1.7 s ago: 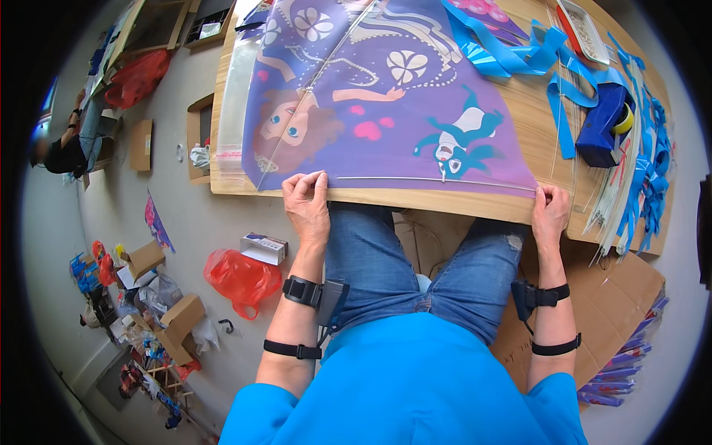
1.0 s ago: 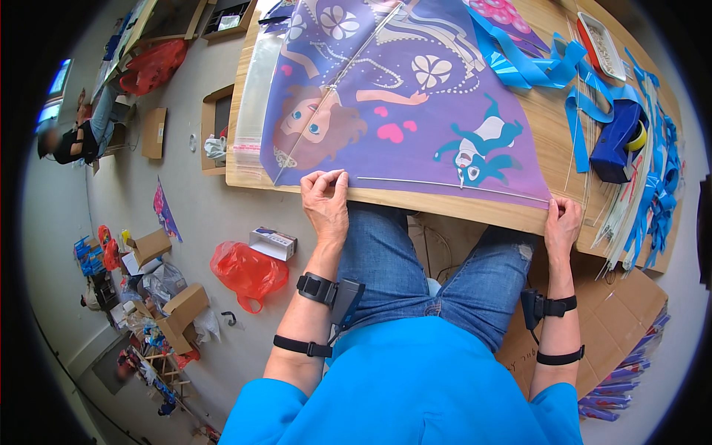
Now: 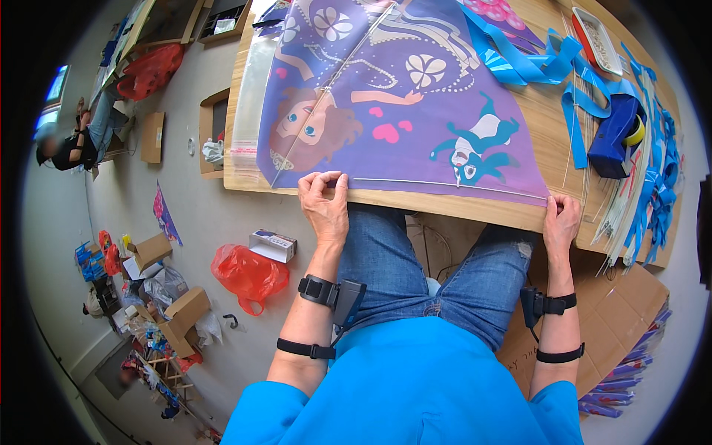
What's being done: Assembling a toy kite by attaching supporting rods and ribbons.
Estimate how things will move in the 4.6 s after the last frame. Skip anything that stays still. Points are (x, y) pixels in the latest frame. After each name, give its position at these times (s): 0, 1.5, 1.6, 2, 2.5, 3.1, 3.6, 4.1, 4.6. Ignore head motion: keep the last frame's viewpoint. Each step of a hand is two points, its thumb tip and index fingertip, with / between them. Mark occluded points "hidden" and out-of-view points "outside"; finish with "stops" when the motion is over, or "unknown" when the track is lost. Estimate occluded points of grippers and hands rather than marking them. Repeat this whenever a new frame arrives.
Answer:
thin white kite rod with connector: (455, 185) (455, 185) (455, 185) (455, 185) (455, 185) (473, 184) (474, 184) (471, 183) (493, 193)
long strip of clear tape: (451, 188) (451, 189) (451, 189) (450, 188) (446, 188) (461, 186) (466, 188) (462, 185) (487, 190)
left hand: (345, 178)/(339, 177) (345, 177)/(336, 179) (342, 176)/(335, 177) (337, 176)/(316, 167) (324, 176)/(305, 166) (321, 174)/(304, 164) (348, 182)/(336, 169) (353, 192)/(338, 159) (358, 190)/(343, 159)

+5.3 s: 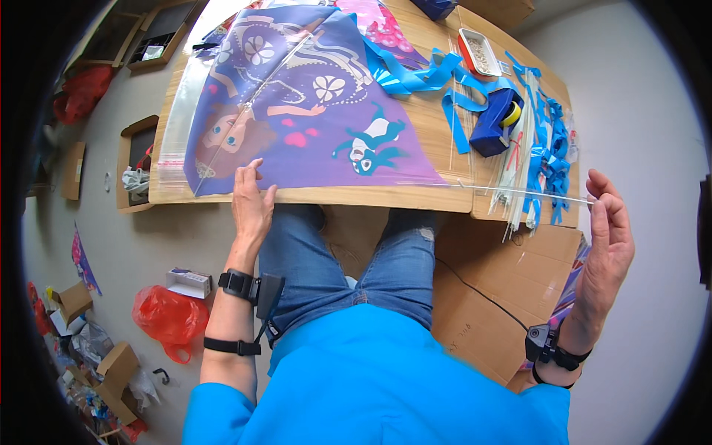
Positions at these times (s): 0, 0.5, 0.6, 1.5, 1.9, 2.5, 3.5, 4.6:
thin white kite rod with connector: (478, 188) (487, 258) (488, 273) (533, 277) (526, 281) (416, 206) (350, 182) (357, 181)
long strip of clear tape: (478, 189) (502, 233) (505, 246) (528, 241) (520, 251) (412, 207) (355, 183) (351, 186)
left hand: (273, 187)/(262, 160) (349, 200)/(371, 199) (344, 199)/(381, 202) (429, 205)/(419, 175) (401, 219)/(406, 200) (298, 203)/(291, 181) (245, 187)/(237, 170) (252, 186)/(250, 189)
right hand: (599, 204)/(590, 202) (663, 287)/(654, 284) (665, 293)/(656, 281) (658, 320)/(648, 310) (650, 302)/(638, 294) (521, 214)/(518, 215) (439, 183)/(440, 186) (442, 183)/(442, 185)

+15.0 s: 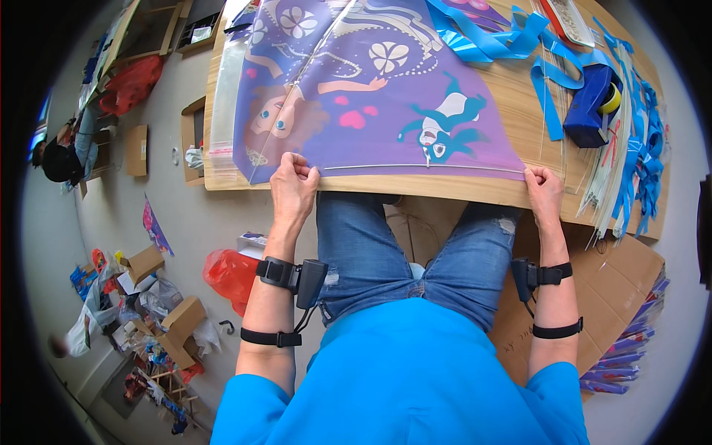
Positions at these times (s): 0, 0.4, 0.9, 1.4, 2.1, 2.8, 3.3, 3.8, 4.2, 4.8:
thin white kite rod with connector: (426, 166) (424, 166) (423, 165) (432, 163) (456, 154) stops
long strip of clear tape: (424, 170) (422, 171) (420, 170) (431, 168) (453, 159) stops
left hand: (315, 168)/(304, 165) (313, 170)/(303, 167) (312, 168)/(298, 166) (292, 168)/(284, 170) (341, 200)/(321, 153) (381, 204)/(378, 150) (372, 203)/(370, 125) (382, 207)/(371, 150) (367, 194)/(359, 136) unknown
right hand: (527, 170)/(529, 174) (525, 170)/(527, 175) (524, 169)/(526, 173) (535, 169)/(537, 172) (468, 200)/(499, 158) (418, 205)/(442, 152) (481, 177)/(521, 149) (477, 195)/(506, 166) (610, 185)/(600, 178) (584, 118)/(587, 131)

